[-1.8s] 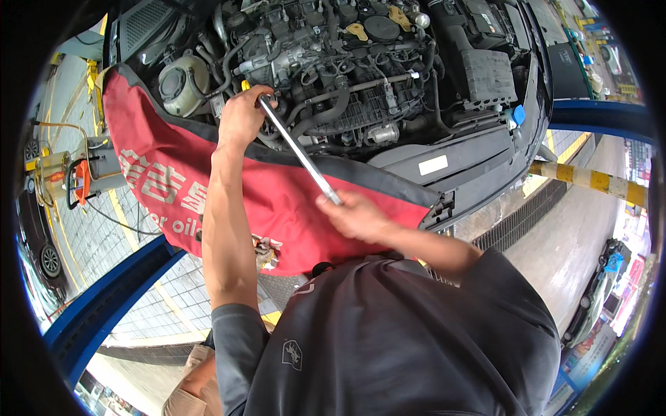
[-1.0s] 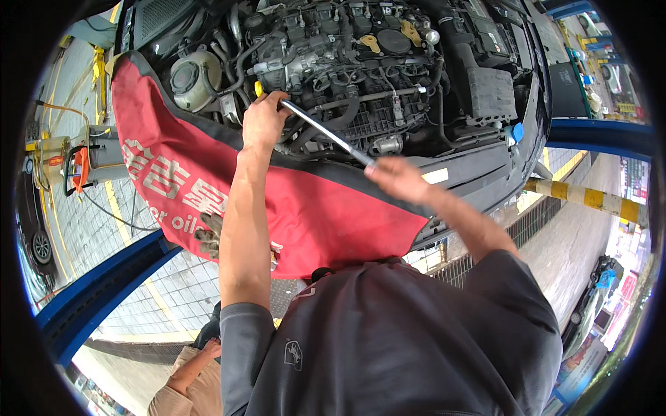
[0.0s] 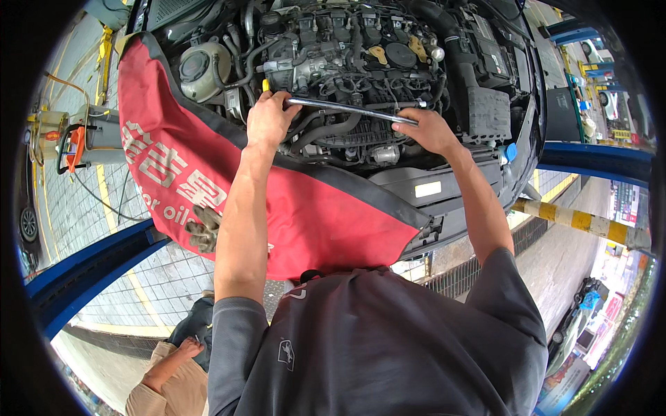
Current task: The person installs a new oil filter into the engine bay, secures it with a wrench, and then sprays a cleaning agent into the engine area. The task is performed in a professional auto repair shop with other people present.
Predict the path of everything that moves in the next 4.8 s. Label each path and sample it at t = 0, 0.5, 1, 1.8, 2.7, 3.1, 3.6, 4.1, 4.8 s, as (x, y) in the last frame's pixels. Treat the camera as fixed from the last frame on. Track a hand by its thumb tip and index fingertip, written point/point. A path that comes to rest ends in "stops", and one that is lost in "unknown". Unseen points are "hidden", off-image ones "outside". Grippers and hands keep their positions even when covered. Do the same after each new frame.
L-shaped chrome socket wrench: (352, 109) (324, 149) (327, 148) (301, 170) (342, 119) (304, 168) (331, 119) (309, 143) (325, 118)
left hand: (297, 105)/(286, 98) (292, 111)/(290, 98) (288, 111)/(289, 98) (292, 109)/(292, 95) (299, 108)/(288, 98) (289, 111)/(290, 96) (285, 107)/(277, 96) stops
right hand: (395, 126)/(400, 120) (347, 193)/(354, 204) (350, 196)/(359, 205) (290, 209)/(301, 221) (387, 147)/(394, 156) (297, 205)/(304, 219) (375, 146)/(379, 140) (337, 181)/(338, 192) (366, 147)/(372, 138)

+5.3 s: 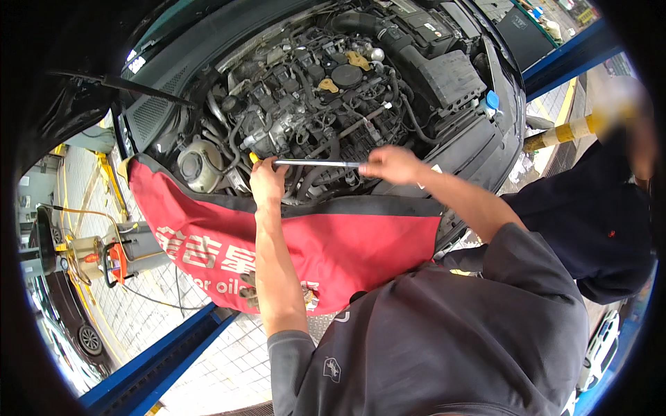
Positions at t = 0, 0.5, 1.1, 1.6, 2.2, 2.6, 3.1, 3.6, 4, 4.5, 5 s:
L-shaped chrome socket wrench: (321, 163) (318, 183) (325, 146) (314, 196) (325, 140) (327, 164) (329, 167) (329, 168) (325, 170) (325, 170) (314, 170)
left hand: (284, 165)/(274, 158) (279, 164)/(270, 155) (291, 162)/(279, 159) (283, 166)/(280, 155) (289, 161)/(278, 159) (288, 164)/(278, 157) (279, 159)/(287, 156) (276, 142)/(296, 152) (274, 140)/(293, 152) (280, 138)/(295, 148) (282, 140)/(300, 153)
right hand: (359, 172)/(373, 173) (354, 208)/(363, 212) (369, 143)/(380, 135) (339, 230)/(350, 240) (366, 134)/(373, 127) (370, 171)/(383, 176) (375, 166)/(379, 180) (383, 171)/(399, 180) (381, 174)/(397, 183) (384, 165)/(402, 181) (390, 171)/(412, 186)

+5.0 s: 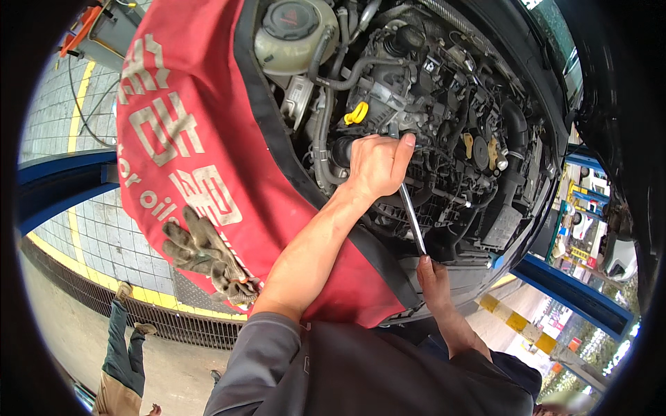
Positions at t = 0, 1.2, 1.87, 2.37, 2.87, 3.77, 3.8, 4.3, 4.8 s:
L-shaped chrome socket wrench: (410, 211) (340, 277) (247, 229) (244, 234) (240, 256) stops
dirty work gloves bundle: (209, 256) (209, 256) (209, 256) (217, 274) (224, 299) (217, 304) (214, 291) (208, 260) (212, 260)
left hand: (406, 137)/(395, 163) (313, 195)/(301, 215) (240, 277)/(205, 246) (235, 264)/(223, 250) (213, 281)/(203, 261) (231, 291)/(208, 277) (230, 278)/(206, 260) (178, 272)/(173, 258) (112, 276)/(115, 277)
right hand: (424, 254)/(422, 279) (357, 296)/(363, 294) (281, 266)/(294, 265) (283, 280)/(287, 269) (262, 305)/(266, 271) (248, 278)/(254, 254) (249, 266)/(261, 241) (255, 255)/(256, 249) (255, 261)/(272, 251)

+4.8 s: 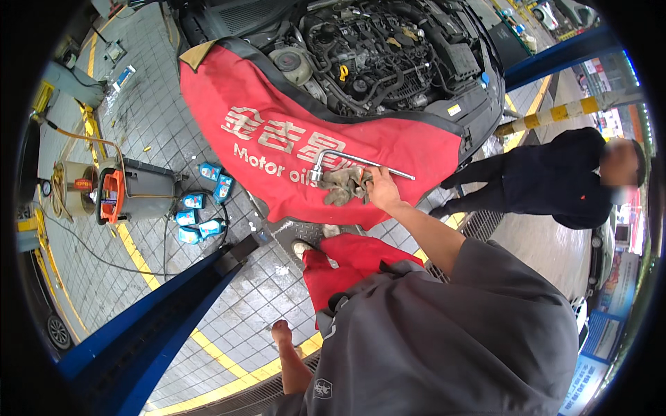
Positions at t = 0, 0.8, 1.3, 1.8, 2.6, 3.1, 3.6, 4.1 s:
white and green spray can: hidden hidden (99, 197) (104, 209) (108, 176) (330, 197) (414, 153) (377, 138)
left hand: (283, 321)/(285, 321) (198, 256)/(201, 259) (114, 206)/(116, 213) (109, 203)/(105, 220) (89, 186)/(86, 179) (296, 190)/(315, 150) (297, 152)/(290, 138) (296, 150)/(291, 135)
right hand: (367, 183)/(370, 169) (386, 222)/(392, 229) (393, 224)/(400, 229) (398, 237)/(406, 245) (242, 174)/(248, 166) (329, 176)/(292, 191) (404, 145)/(421, 132) (372, 127)/(393, 110)

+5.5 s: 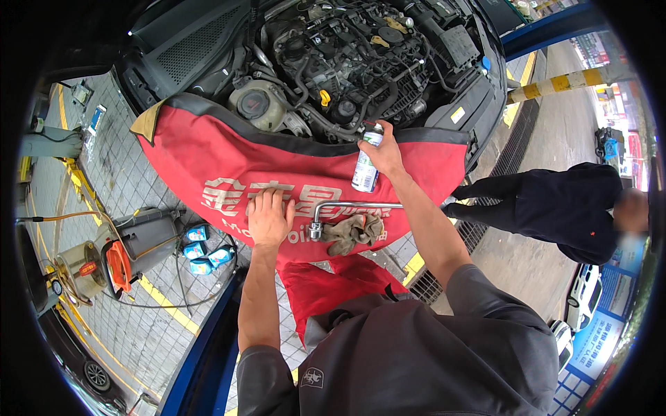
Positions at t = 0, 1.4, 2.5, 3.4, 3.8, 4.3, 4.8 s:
white and green spray can: (368, 160) (373, 163) (358, 153) (344, 169) (364, 168) (374, 164) (379, 166)
left hand: (290, 202)/(280, 189) (292, 202)/(281, 191) (295, 200)/(283, 189) (299, 195)/(287, 191) stops
right hand: (362, 143)/(381, 122) (358, 153)/(366, 123) (340, 147)/(342, 114) (342, 175)/(326, 151) (350, 169)/(333, 145) (362, 168)/(343, 146) (366, 171)/(347, 147)

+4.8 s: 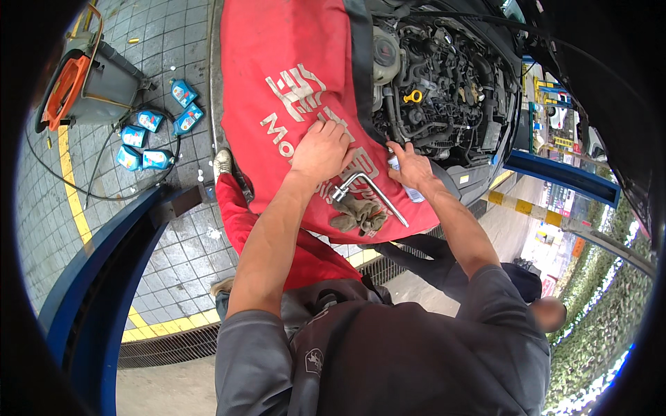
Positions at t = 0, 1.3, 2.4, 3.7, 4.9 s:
white and green spray can: (405, 176) (396, 157) (394, 161) (395, 173) (403, 178)
right hand: (392, 172)/(390, 143) (383, 150)/(382, 122) (381, 152)/(386, 127) (382, 166)/(384, 140) (389, 170)/(390, 143)

